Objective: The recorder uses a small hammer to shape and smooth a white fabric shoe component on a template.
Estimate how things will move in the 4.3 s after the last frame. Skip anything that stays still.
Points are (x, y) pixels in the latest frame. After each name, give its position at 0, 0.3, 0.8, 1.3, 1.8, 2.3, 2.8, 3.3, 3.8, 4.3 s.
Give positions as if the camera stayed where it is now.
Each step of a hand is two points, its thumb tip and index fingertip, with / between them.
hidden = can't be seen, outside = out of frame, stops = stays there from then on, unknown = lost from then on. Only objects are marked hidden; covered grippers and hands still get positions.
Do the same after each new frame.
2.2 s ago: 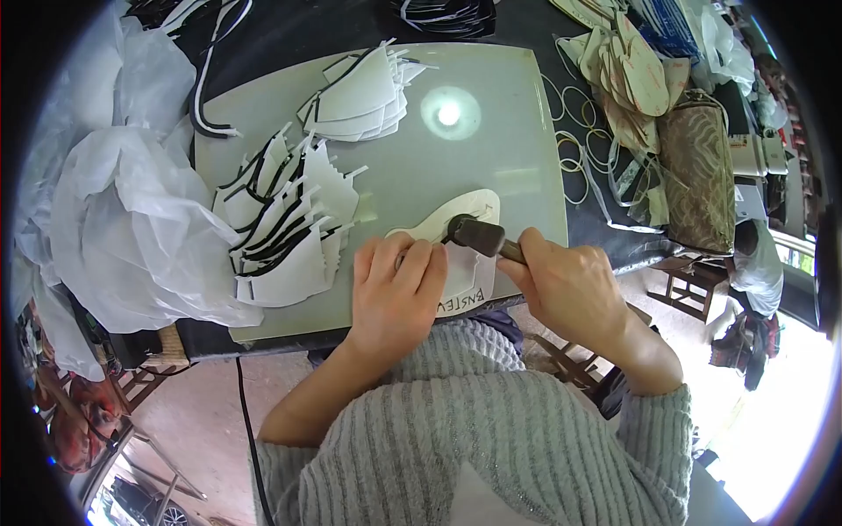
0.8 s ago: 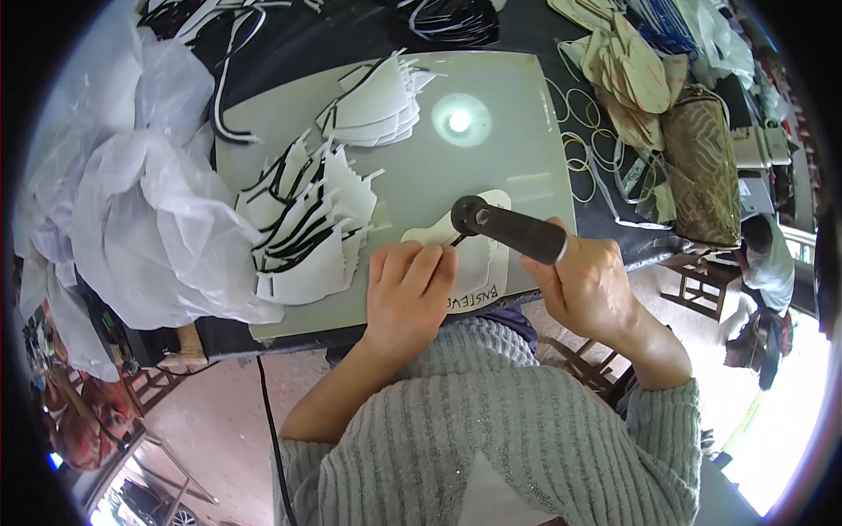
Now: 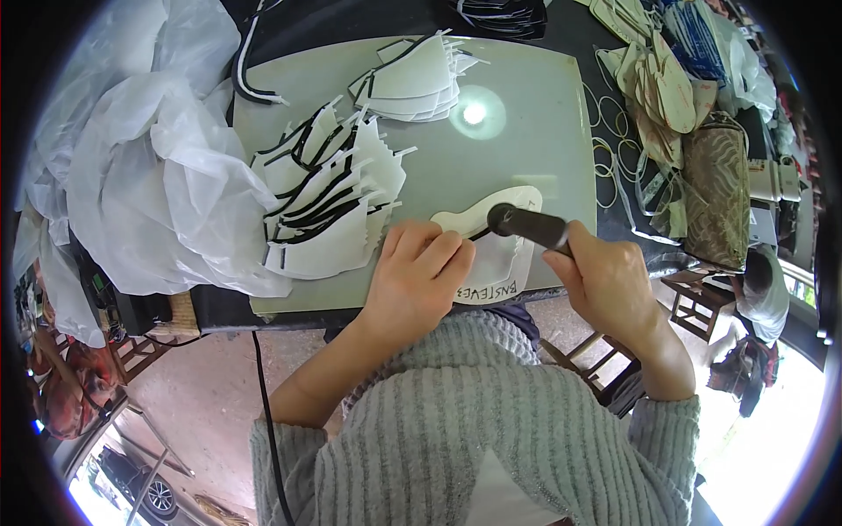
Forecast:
small hammer with wooden handle: (553, 238) (552, 239) (536, 248) (532, 248) (528, 256) (526, 261) (499, 243) (564, 241) (563, 242) (563, 251)
white fabric shoe piece with black trim: (484, 258) (487, 256) (481, 262) (476, 268) (472, 271) (470, 270) (469, 264) (478, 255) (489, 257) (490, 262)
left hand: (453, 271)/(466, 249) (454, 273)/(466, 247) (450, 263)/(461, 247) (445, 271)/(451, 256) (444, 264)/(450, 248) (442, 264)/(437, 257) (442, 252)/(440, 247) (438, 233)/(437, 210) (481, 228)/(476, 212) (494, 222)/(486, 202)
right hand: (543, 256)/(576, 255) (536, 262)/(570, 259) (530, 263)/(561, 253) (527, 263)/(560, 247) (518, 273)/(551, 256) (505, 275)/(544, 266) (491, 258)/(524, 256) (558, 251)/(587, 256) (553, 254)/(581, 259) (555, 265)/(585, 266)

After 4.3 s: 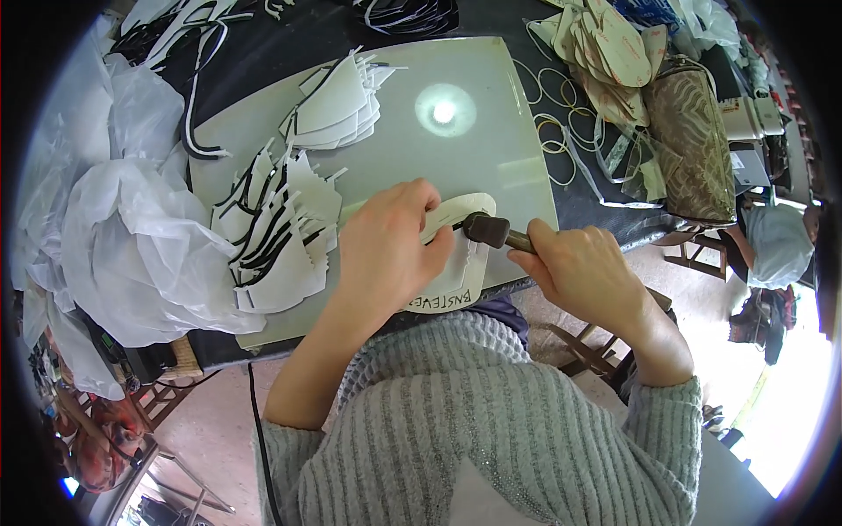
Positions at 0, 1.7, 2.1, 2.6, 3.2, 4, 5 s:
small hammer with wooden handle: (521, 241) (523, 213) (522, 207) (504, 237) (500, 207) (475, 176) (491, 125)
white fabric shoe piece with black trim: (445, 267) (447, 260) (448, 259) (430, 266) (426, 266) (402, 236) (370, 62)
left hand: (442, 226)/(429, 209) (426, 231)/(450, 229) (431, 231)/(453, 228) (390, 264)/(404, 258) (383, 264)/(377, 263) (383, 231)/(381, 245) (335, 91)/(344, 53)
right hand: (514, 256)/(549, 251) (513, 224)/(540, 231) (514, 221)/(540, 229) (499, 254)/(529, 250) (491, 233)/(512, 234) (474, 168)/(466, 199) (480, 119)/(466, 152)

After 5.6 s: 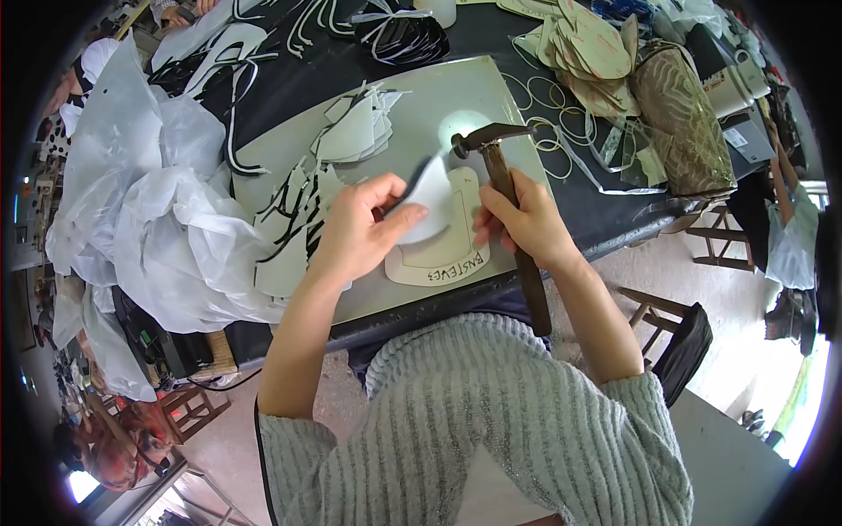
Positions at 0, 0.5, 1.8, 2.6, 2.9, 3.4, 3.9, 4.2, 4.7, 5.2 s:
small hammer with wooden handle: (500, 175) (500, 175) (470, 190) (500, 215) (506, 211) (506, 209) (503, 206) (496, 213) (511, 200) (501, 215)
white fabric shoe piece with black trim: (424, 205) (437, 232) (452, 240) stops
left hand: (419, 210)/(403, 204) (439, 238)/(428, 220) (455, 268)/(447, 224) (439, 235)/(434, 212) (442, 227)/(436, 211) (443, 234)/(451, 222) (444, 233)/(450, 220) (442, 240)/(444, 225) (443, 248)/(444, 222) (435, 249)/(437, 229)
right hand: (480, 189)/(486, 196) (477, 186)/(484, 192) (462, 220)/(480, 195) (508, 232)/(527, 221) (513, 227)/(533, 218) (515, 228)/(535, 219) (510, 223)/(529, 215) (514, 227)/(528, 218) (506, 222)/(530, 214) (507, 230)/(528, 221)

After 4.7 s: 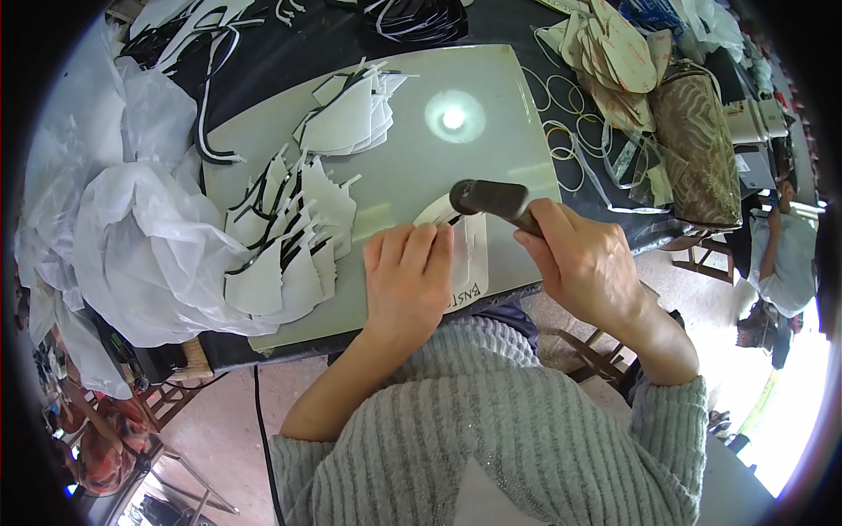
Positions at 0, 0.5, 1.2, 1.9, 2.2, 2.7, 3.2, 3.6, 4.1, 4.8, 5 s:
small hammer with wooden handle: (525, 217) (508, 228) (512, 234) (514, 238) (512, 235) (508, 235) (499, 246) (510, 245) (527, 237) (499, 264) (497, 259)
white fabric shoe piece with black trim: (457, 259) (449, 259) (455, 262) (461, 262) (454, 261) (452, 262) (454, 267) (449, 268) (450, 269) (444, 283) (439, 281)
left hand: (440, 257)/(445, 230) (432, 258)/(437, 238) (436, 262)/(444, 241) (439, 271)/(445, 237) (433, 266)/(440, 247) (433, 272)/(435, 247) (428, 274)/(438, 252) (419, 274)/(427, 252) (424, 286)/(433, 260) (420, 294)/(423, 269) (409, 286)/(412, 273)
right hand: (516, 241)/(543, 235) (514, 246)/(537, 239) (516, 251)/(537, 243) (514, 252)/(538, 247) (513, 251)/(537, 244) (505, 252)/(530, 247) (500, 263)/(525, 253) (502, 262)/(530, 255) (503, 257)/(538, 247) (495, 277)/(525, 263) (496, 273)/(522, 254)

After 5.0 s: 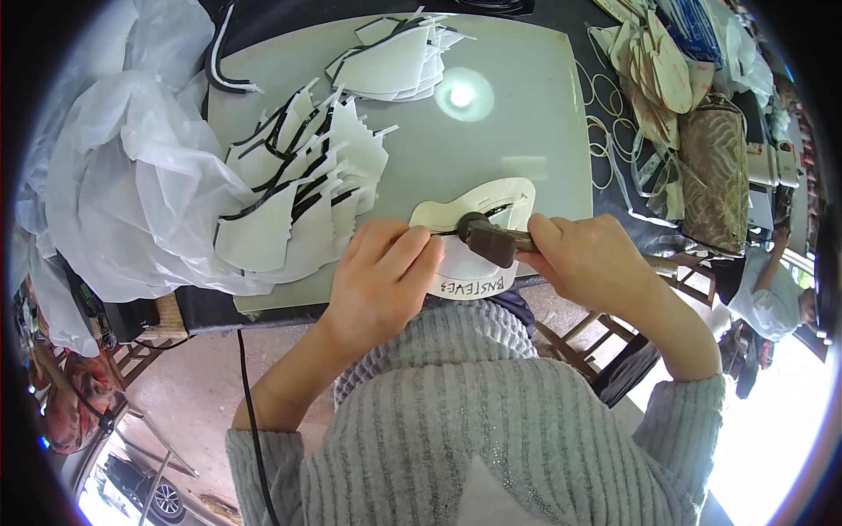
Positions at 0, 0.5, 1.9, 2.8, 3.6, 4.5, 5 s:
small hammer with wooden handle: (522, 242) (506, 255) (520, 227) (549, 207) (552, 228) (566, 209) (572, 201)
cream cardboard template with lettering: (475, 242) (475, 244) (471, 230) (476, 235) (486, 238) (477, 245) (462, 230)
white fabric shoe piece with black trim: (460, 256) (455, 265) (456, 240) (468, 236) (480, 241) stops
left hand: (425, 257)/(435, 244) (429, 259)/(433, 245) (420, 223)/(421, 200) (455, 213)/(446, 188) (465, 207)/(462, 191) (442, 249)/(464, 228) (462, 250)/(480, 222)
right hand: (519, 256)/(549, 242) (503, 265)/(535, 256) (523, 244)/(551, 241) (539, 227)/(567, 227) (541, 237)/(572, 236) (553, 223)/(579, 229) (563, 216)/(585, 228)

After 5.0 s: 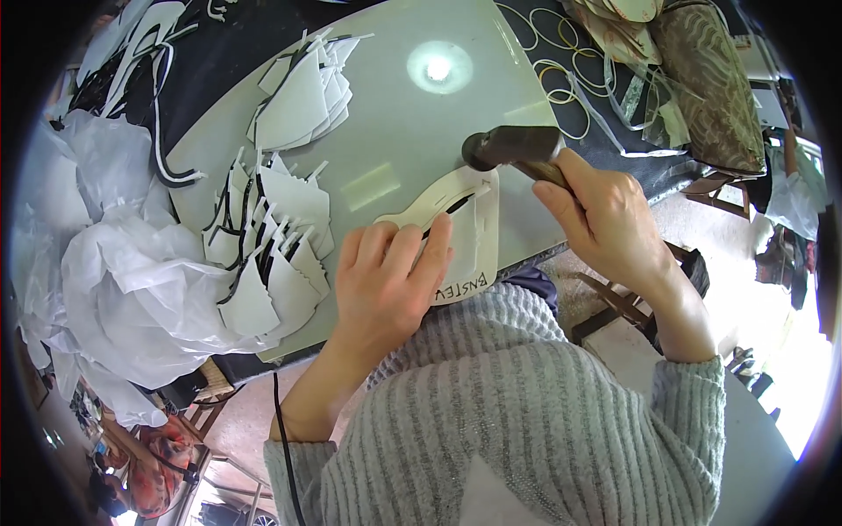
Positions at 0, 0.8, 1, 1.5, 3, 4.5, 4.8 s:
small hammer with wooden handle: (542, 168) (497, 149) (488, 143) (493, 128) (542, 118) (442, 84) (544, 99)
white fabric shoe piece with black trim: (453, 242) (467, 216) (475, 211) (364, 121) (408, 148) (416, 151) (446, 141)
left hand: (442, 252)/(448, 221) (475, 230)/(437, 238) (480, 233)/(459, 239) (375, 168)/(365, 171) (405, 164)/(366, 114) (371, 174)/(375, 151) (444, 144)/(448, 111)
right hand: (534, 190)/(568, 194) (495, 154)/(493, 189) (483, 146)/(479, 181) (496, 131)/(490, 164) (539, 123)/(530, 158) (448, 110)/(476, 108) (535, 88)/(530, 126)

